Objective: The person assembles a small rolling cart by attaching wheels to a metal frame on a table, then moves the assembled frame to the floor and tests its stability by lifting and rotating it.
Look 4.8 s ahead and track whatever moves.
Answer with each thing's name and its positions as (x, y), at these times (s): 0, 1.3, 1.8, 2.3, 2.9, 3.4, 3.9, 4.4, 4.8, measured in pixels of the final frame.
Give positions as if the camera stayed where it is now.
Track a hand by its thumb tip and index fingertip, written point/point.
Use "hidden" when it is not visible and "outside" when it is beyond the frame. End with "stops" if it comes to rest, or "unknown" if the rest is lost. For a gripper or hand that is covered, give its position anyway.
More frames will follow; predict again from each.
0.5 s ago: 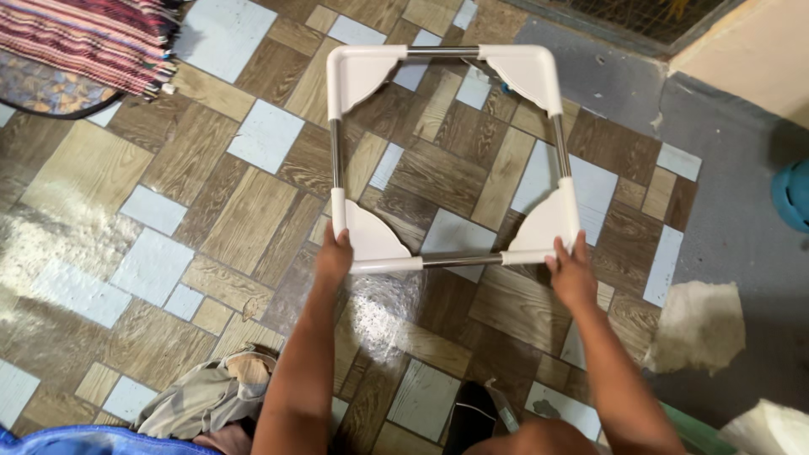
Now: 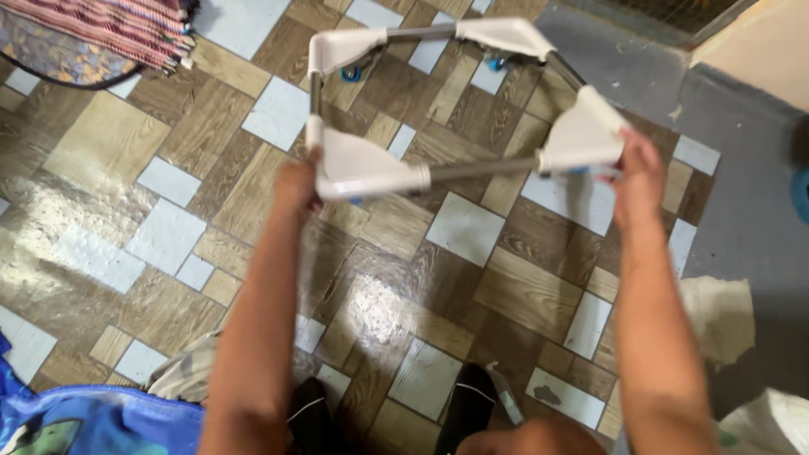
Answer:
white and chrome square wheeled frame: (453, 101) (426, 127) (419, 161) (461, 192) (431, 161) (439, 183) (441, 202) (382, 167) (381, 160)
left hand: (317, 150)/(324, 179) (318, 209)/(327, 229) (347, 271)/(343, 281) (398, 272)/(398, 264) (350, 259)/(334, 244) (447, 339)/(455, 316) (310, 232)/(294, 206) (288, 266)/(261, 251) (284, 254)/(252, 239)
right hand: (632, 144)/(622, 137) (559, 192)/(563, 185) (539, 221)/(548, 209) (442, 332)/(451, 295) (493, 282)/(471, 254) (495, 274)/(515, 260) (490, 307)/(527, 276) (479, 231)/(502, 198) (477, 229)/(500, 196)

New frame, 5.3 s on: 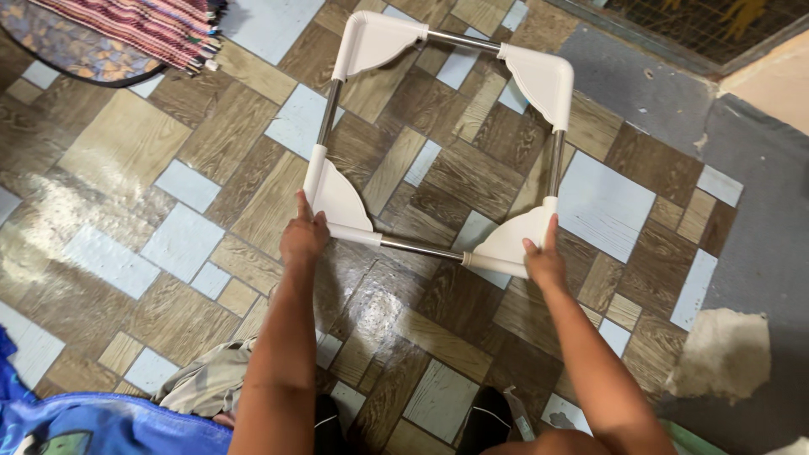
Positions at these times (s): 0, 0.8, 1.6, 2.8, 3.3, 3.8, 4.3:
white and chrome square wheeled frame: (442, 142) (438, 108) (459, 65) (429, 147) (381, 159) (293, 175) (283, 179)
left hand: (321, 214)/(294, 189) (291, 173)/(278, 154) (273, 37)/(257, 42) (334, 252)/(322, 248) (260, 240)/(223, 235) (388, 261)/(372, 244) (401, 250)/(397, 217)
right hand: (522, 240)/(557, 214) (568, 179)/(583, 151) (678, 65)/(658, 68) (551, 225)/(559, 222) (459, 294)/(472, 293) (437, 301)/(436, 300) (438, 300)/(437, 293)

